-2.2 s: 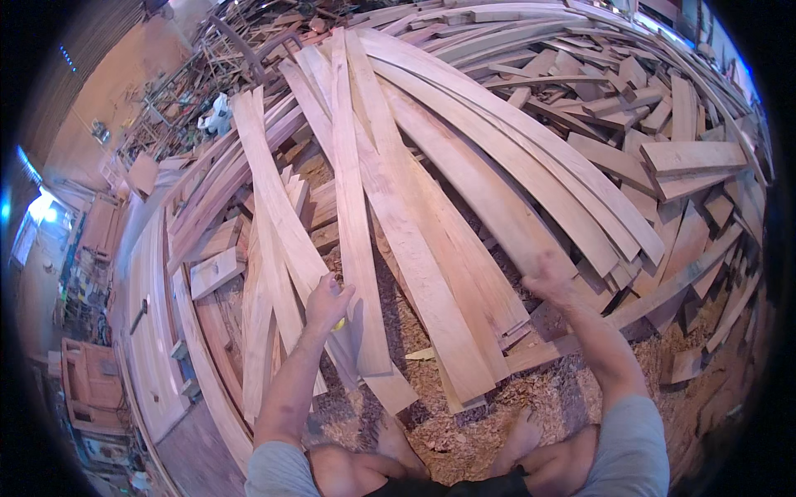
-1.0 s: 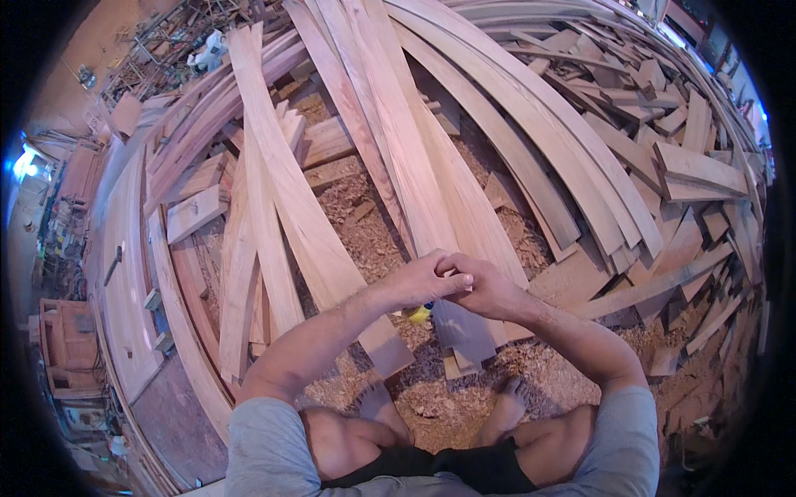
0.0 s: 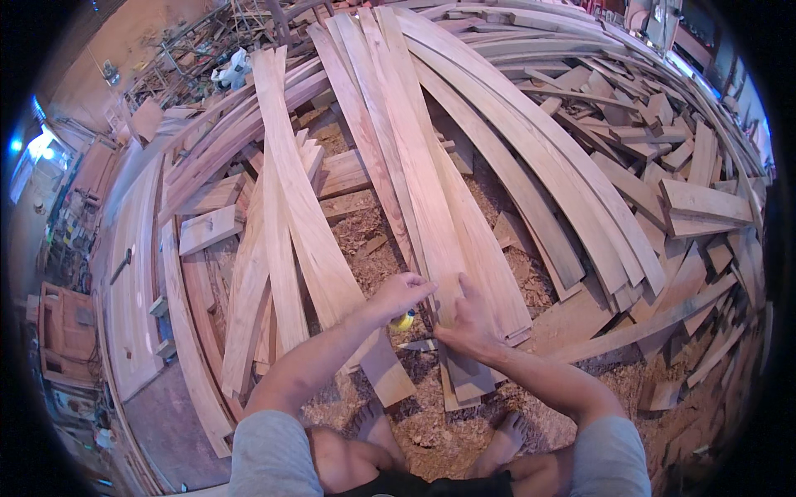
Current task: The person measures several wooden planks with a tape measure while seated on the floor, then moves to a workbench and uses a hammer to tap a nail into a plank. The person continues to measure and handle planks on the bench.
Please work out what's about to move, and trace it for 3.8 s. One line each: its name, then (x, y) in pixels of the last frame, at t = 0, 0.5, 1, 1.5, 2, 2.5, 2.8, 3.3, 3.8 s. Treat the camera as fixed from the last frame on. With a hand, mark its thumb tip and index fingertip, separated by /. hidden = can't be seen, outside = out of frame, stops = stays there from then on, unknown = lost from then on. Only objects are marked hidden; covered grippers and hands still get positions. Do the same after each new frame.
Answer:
yellow tape measure: (402, 321) (425, 325) (419, 327) (417, 324) (392, 330) (350, 333) (355, 332) (357, 335) (366, 331)
pale pink plank: (391, 162) (415, 196) (415, 198) (416, 208) (403, 225) (373, 245) (378, 237) (376, 242) (381, 222)
pinkish tan plank: (429, 199) (458, 187) (465, 185) (515, 172) (548, 218) stops
yellowish tan plank: (434, 178) (434, 178) (434, 178) (434, 178) (434, 178) (512, 208) (579, 197) hidden hidden
wide light tan plank: hidden hidden hidden (472, 237) (472, 237) (472, 237) (454, 236) (569, 179) (574, 183)
narrow peach plank: hidden hidden hidden hidden hidden hidden hidden (453, 242) (469, 205)
left hand: (436, 280)/(426, 287) (461, 283)/(458, 288) (454, 285)/(450, 291) (448, 284)/(444, 289) (422, 297)/(418, 302) (378, 298)/(377, 304) (383, 300)/(382, 305) (383, 300)/(383, 304) (393, 296)/(393, 300)
right hand: (439, 328)/(456, 304) (506, 289)/(497, 285) (514, 282)/(516, 288) (566, 258)/(576, 265) (463, 334)/(472, 329) (540, 306)/(545, 277) (480, 324)/(498, 302) (571, 295)/(584, 278) (517, 342)/(530, 329)

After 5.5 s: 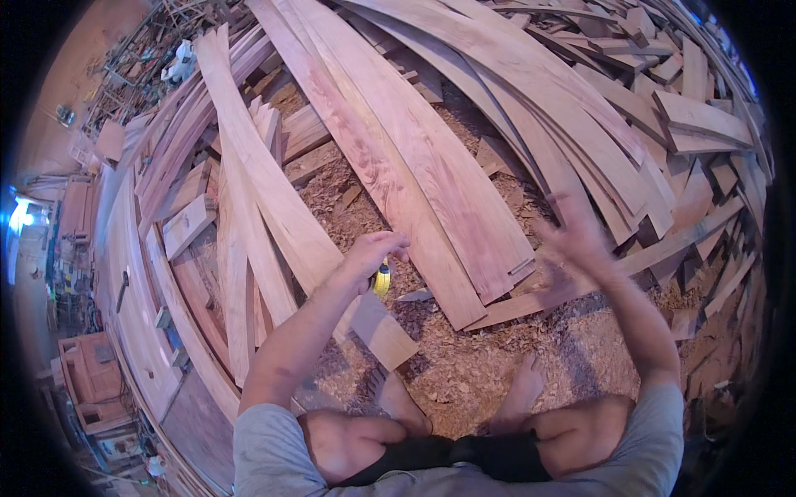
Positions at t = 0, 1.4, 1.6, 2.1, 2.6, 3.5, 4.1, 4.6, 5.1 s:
yellow tape measure: (381, 280) (389, 300) (386, 300) (378, 303) (378, 305) (378, 310) (386, 305) (412, 306) (430, 318)
reddish plank with swirled grain: (367, 168) (402, 184) (410, 183) (399, 185) (390, 189) (349, 175) (330, 163) (335, 159) (354, 150)
light beige plank: hidden (446, 146) (446, 143) (441, 143) (488, 113) (465, 101) (459, 108) stops
left hand: (406, 237)/(410, 245) (404, 253)/(398, 269) (401, 253)/(399, 262) (393, 258)/(393, 264) (392, 258)/(394, 264) (392, 263)/(392, 270) (401, 262)/(400, 272) (428, 257)/(428, 268) (469, 282)/(451, 289)
right hand: (536, 227)/(554, 196) (520, 239)/(529, 223) (498, 260)/(509, 238) (511, 231)/(526, 219) (569, 214)/(577, 188) (551, 213)/(558, 202) (463, 258)/(481, 251) (463, 265)/(454, 284) (485, 284)/(471, 305)

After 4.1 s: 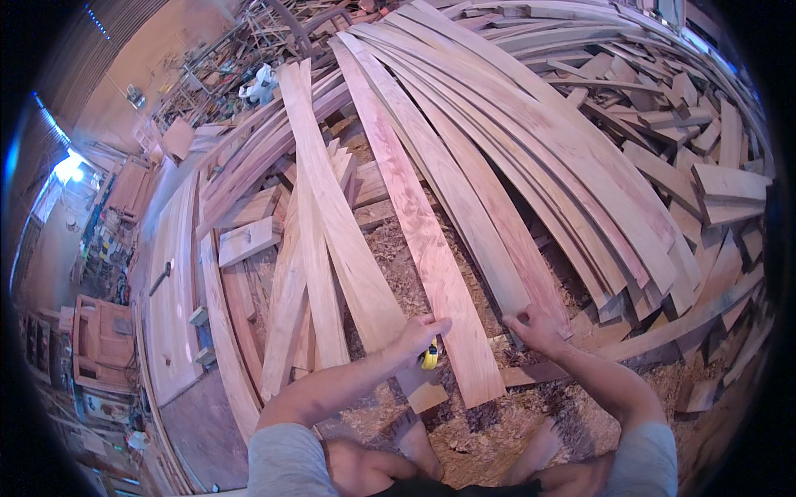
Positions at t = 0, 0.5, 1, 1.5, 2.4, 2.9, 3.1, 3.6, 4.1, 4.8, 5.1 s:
yellow tape measure: (429, 357) (453, 360) (468, 373) (462, 401) (442, 372) (428, 368) (427, 369) (427, 370) (431, 355) (440, 353) (439, 353)
reddish plank with swirled grain: (417, 224) (432, 220) (458, 216) (470, 242) (464, 203) (483, 261) (481, 260) (481, 258) (464, 217) (443, 219) (446, 224)
left hand: (451, 319)/(448, 328) (476, 318)/(474, 328) (509, 344)/(492, 349) (516, 375)/(494, 341) (471, 350)/(467, 355) (460, 344)/(453, 356) (459, 347)/(454, 359) (457, 347)/(450, 359) (456, 325)/(455, 338) (460, 322)/(462, 335) (461, 323)/(463, 336)
right hand: (505, 324)/(523, 320) (505, 330)/(494, 347) (522, 349)/(506, 367) (509, 350)/(494, 363) (562, 324)/(544, 339) (531, 339)/(505, 352) (529, 340)/(505, 356) (528, 344)/(506, 360) (520, 359)/(512, 384) (516, 360)/(526, 360) (523, 349)/(531, 361)

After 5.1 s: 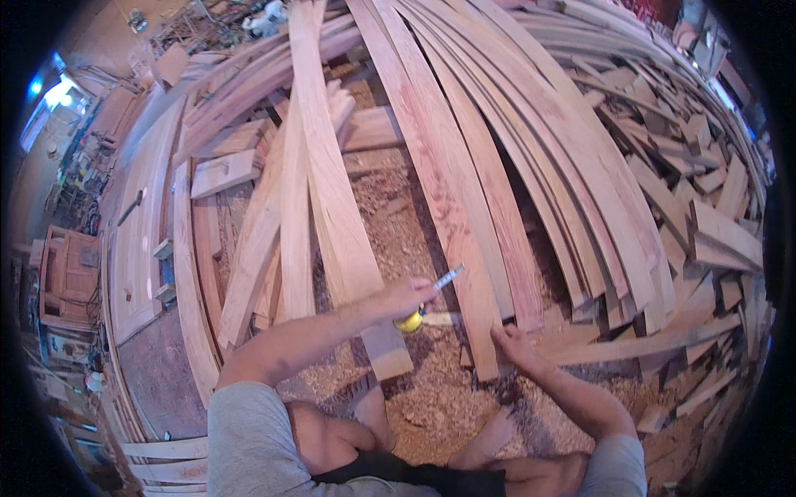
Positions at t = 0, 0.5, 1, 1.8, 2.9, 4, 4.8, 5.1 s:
yellow tape measure: (409, 319) (408, 320) (404, 321) (409, 303) (421, 321) (401, 293) (412, 297) (415, 299)
reddish plank with swirled grain: (438, 186) (438, 189) (433, 204) (417, 188) stops
plank with red-streaked end: (491, 180) (491, 180) (491, 180) (496, 184) (549, 161) stops
pale plank with gray end: (466, 186) (466, 186) (466, 186) (466, 186) (466, 186) (484, 169) (497, 193) (495, 194)
left hand: (437, 292)/(436, 306) (435, 295)/(433, 307) (435, 290)/(431, 298) (436, 276)/(430, 280) (461, 293)/(453, 281) (416, 253)/(419, 268) (445, 274)/(437, 289) (446, 276)/(439, 287)
right hand: (492, 330)/(497, 344) (486, 339)/(492, 339) (476, 344)/(476, 352) (514, 330)/(529, 305) (548, 305)/(554, 298) (518, 295)/(531, 278) (530, 288)/(512, 286) (530, 287)/(511, 286)

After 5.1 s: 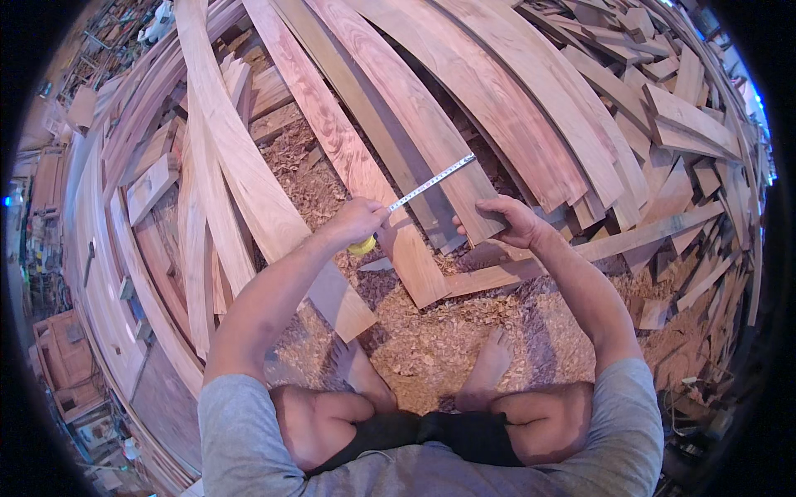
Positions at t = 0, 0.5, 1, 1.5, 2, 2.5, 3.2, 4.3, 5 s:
yellow tape measure: (362, 245) (369, 245) (370, 246) (375, 235) (375, 199) (323, 239) (354, 245) (427, 265) (417, 271)
pale plank with gray end: (410, 109) (384, 74) (388, 79) (365, 89) (343, 102) (328, 128) (307, 115) stops
olive brown plank: (371, 124) (371, 124) (371, 124) (371, 124) (371, 124) (371, 124) (382, 86) (377, 83) (370, 84)
left hand: (387, 211)/(384, 225) (393, 214)/(389, 225) (396, 215)/(392, 227) (393, 190)/(394, 205) (394, 154)/(397, 163) (360, 210)/(340, 219) (389, 213)/(376, 218) (471, 222)/(442, 201) (467, 237)/(446, 217)
right hand: (480, 201)/(460, 204) (480, 202)/(462, 204) (482, 203)/(462, 205) (460, 249)/(475, 227) (444, 309)/(466, 283) (423, 286)/(431, 257) (480, 210)/(450, 201) (481, 201)/(453, 205) (477, 203)/(444, 209)

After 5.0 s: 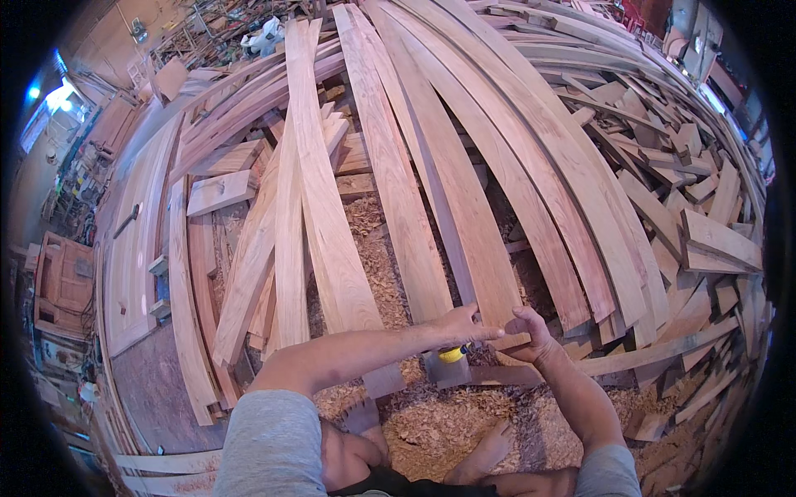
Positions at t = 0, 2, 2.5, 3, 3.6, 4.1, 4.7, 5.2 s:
yellow tape measure: (451, 354) (439, 301) (445, 313) (449, 303) (488, 271) (429, 347) hidden hidden
olive brown plank: (460, 186) (545, 182) (545, 182) (545, 182) (545, 182) hidden hidden hidden
long cream plank: (433, 199) (455, 211) (468, 213) (462, 224) (508, 197) (580, 172) hidden hidden
left hand: (504, 334)/(488, 314) (460, 262)/(459, 276) (478, 271)/(471, 265) (468, 274)/(465, 279) (513, 230)/(512, 230) (472, 291)/(470, 314) unknown
right hand: (519, 308)/(489, 307) (497, 409)/(515, 380) (515, 430)/(498, 410) (504, 413)/(510, 411) (545, 371)/(554, 374) (441, 370)/(463, 326) unknown

